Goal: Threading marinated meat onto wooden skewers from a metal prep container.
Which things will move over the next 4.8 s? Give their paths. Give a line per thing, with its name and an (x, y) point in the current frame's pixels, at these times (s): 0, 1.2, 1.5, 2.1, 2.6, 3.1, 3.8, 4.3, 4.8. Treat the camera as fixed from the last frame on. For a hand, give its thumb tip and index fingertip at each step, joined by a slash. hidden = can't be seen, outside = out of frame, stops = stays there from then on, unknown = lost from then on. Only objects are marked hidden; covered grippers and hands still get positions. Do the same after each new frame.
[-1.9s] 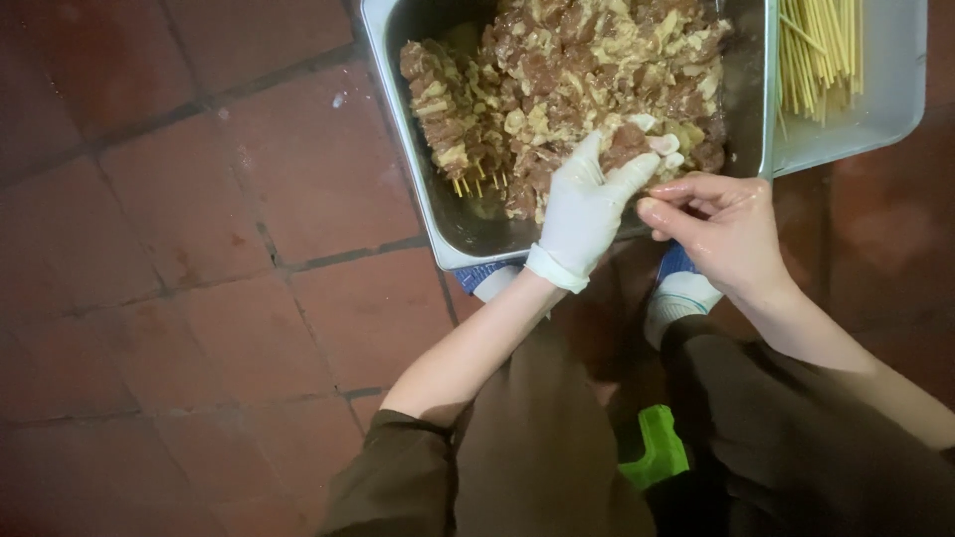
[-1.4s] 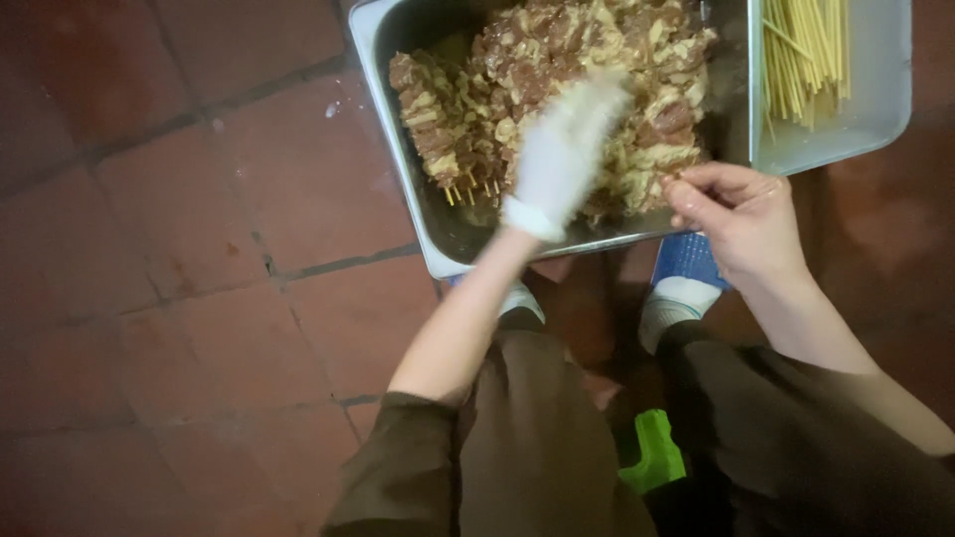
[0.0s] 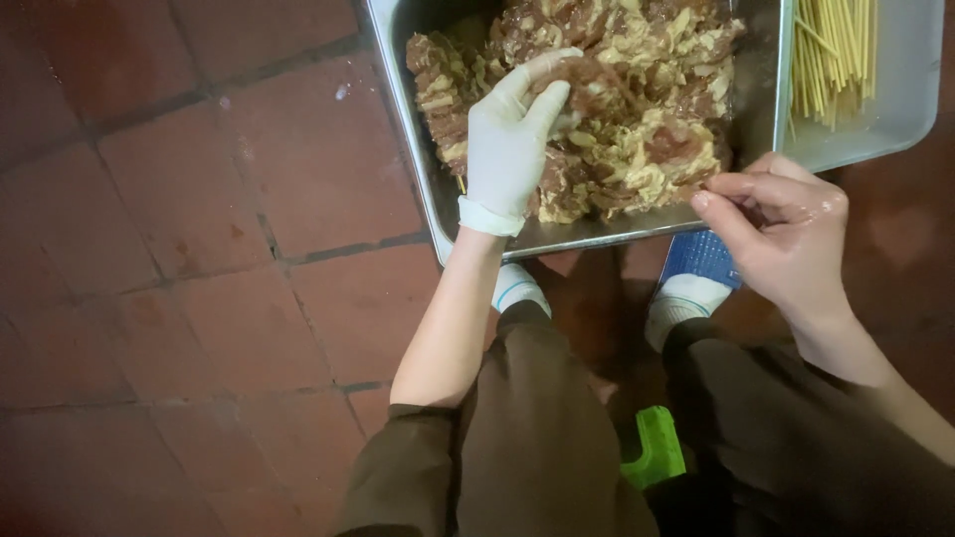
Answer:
wooden skewer with marinated meat: (668, 155) (695, 148) (698, 146) (671, 159) (660, 169) (654, 160) (648, 172) (644, 171) (640, 174)
reddish marinated meat slice: hidden hidden (567, 138) (564, 96) (584, 94) (607, 115) (589, 119) (585, 112) (574, 119)
left hand: (567, 90)/(571, 52) (553, 174)/(558, 171) (575, 145)/(576, 145) (567, 101)/(553, 90) (583, 108)/(591, 72) (610, 124)/(608, 73) (571, 120)/(584, 102) (584, 125)/(575, 93) (547, 106)/(555, 83)
right hand: (702, 197)/(708, 191) (713, 194)/(720, 187) (717, 189)/(725, 183) (702, 212)/(703, 200) (692, 221)/(691, 207) (687, 220)/(680, 209) (680, 227)/(682, 215) stops

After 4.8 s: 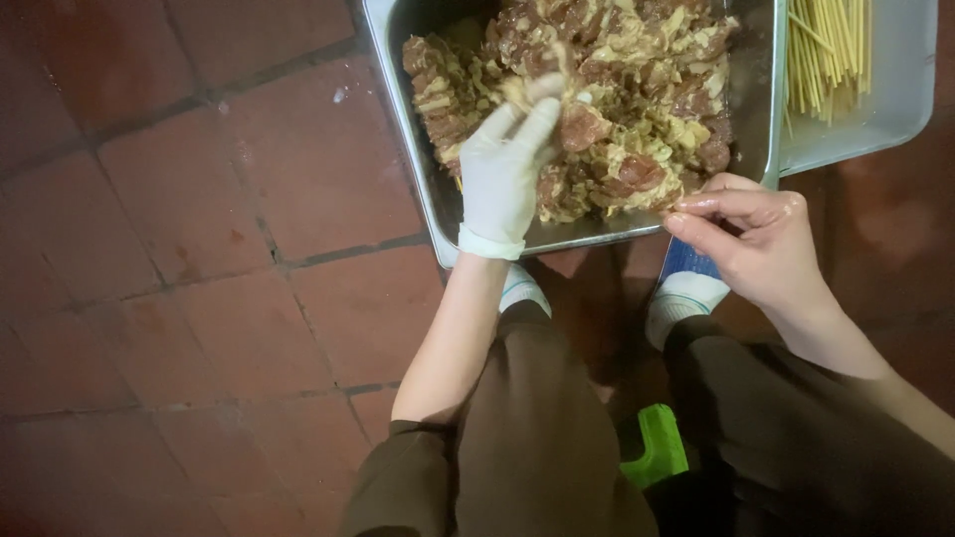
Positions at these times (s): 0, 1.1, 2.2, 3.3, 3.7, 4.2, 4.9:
wooden skewer with marinated meat: (637, 173) (643, 170) (634, 177) (627, 169) (627, 169) (620, 171) (606, 165)
reddish marinated meat slice: (570, 119) (580, 111) (580, 136) (578, 133) (582, 130) (584, 139) (575, 118)
left hand: (543, 107)/(551, 83) (564, 114)/(566, 79) (548, 106)/(562, 95) (548, 114)/(539, 59) (548, 112)/(558, 64) (545, 106)/(570, 91) (597, 130)/(603, 90)
right hand: (674, 223)/(673, 212) (679, 221)/(679, 207) (674, 221)/(675, 205) (669, 219)/(670, 205) (670, 215)/(672, 203) (660, 219)/(665, 205) (643, 211)/(625, 202)

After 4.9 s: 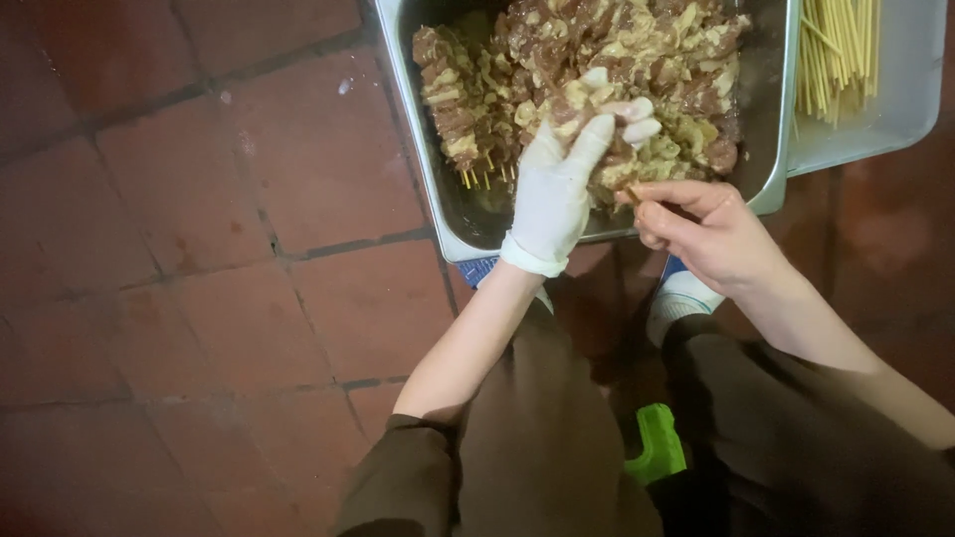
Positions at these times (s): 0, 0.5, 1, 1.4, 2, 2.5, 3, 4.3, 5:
wooden skewer with marinated meat: (612, 161) (624, 158) (613, 155) (619, 154) (615, 152) (616, 155) (615, 151) (744, 97) (740, 106)
reddish marinated meat slice: (582, 113) (611, 129) (592, 119) (601, 112) (607, 125) (597, 121) (593, 111) hidden hidden
left hand: (604, 125)/(611, 86) (646, 154)/(644, 123) (561, 84)/(586, 61) (596, 110)/(608, 77) (634, 144)/(635, 104) (620, 136)/(620, 112) (601, 129)/(611, 118) (628, 48)/(642, 20) (667, 75)/(682, 70)
right hand: (647, 208)/(629, 199) (643, 201)/(640, 194) (642, 207)/(636, 198) (643, 207)/(636, 197) (640, 204)/(637, 194) (633, 211)/(632, 201) (631, 215)/(630, 207) (744, 169)/(741, 161) (748, 185)/(740, 172)

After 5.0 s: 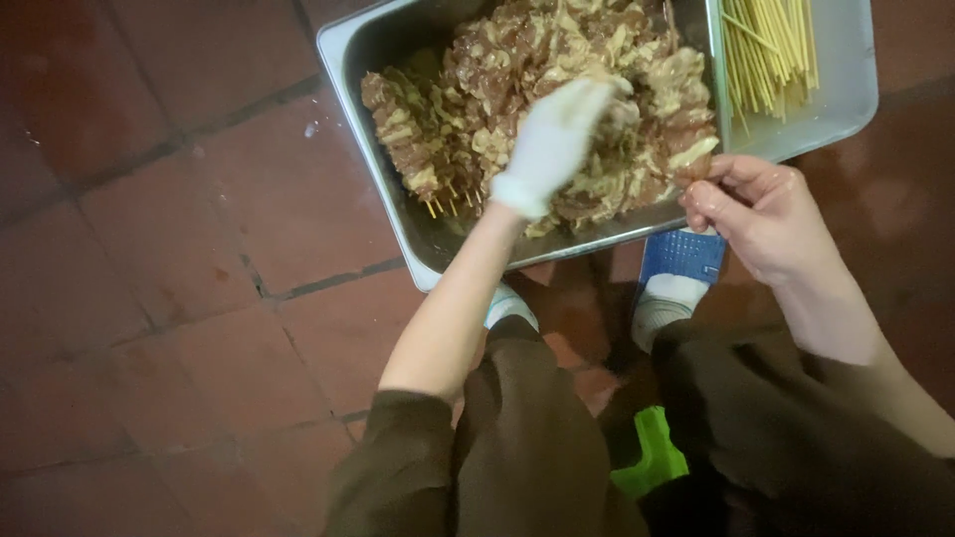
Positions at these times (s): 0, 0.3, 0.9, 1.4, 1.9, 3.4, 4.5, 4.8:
wooden skewer with marinated meat: (679, 116) (643, 137) (601, 174) (602, 176) (600, 175) (590, 183) stops
yellowish fatty meat piece: (615, 101) (535, 116) (528, 111) (515, 104) (534, 120) (535, 124) (538, 125) (533, 135)
left hand: (606, 94)/(622, 87) (521, 101)/(540, 73) (531, 130)/(534, 81) (523, 118)/(515, 85) (527, 130)/(533, 87) (508, 129)/(503, 112) (520, 140)/(504, 97) (510, 136)/(505, 106)
right hand: (697, 191)/(688, 179) (667, 208)/(658, 203) (650, 224)/(651, 213) (646, 223)/(650, 212) (639, 228)/(641, 219) (632, 234)/(633, 226) (639, 231)/(639, 222) (640, 233)/(641, 223)

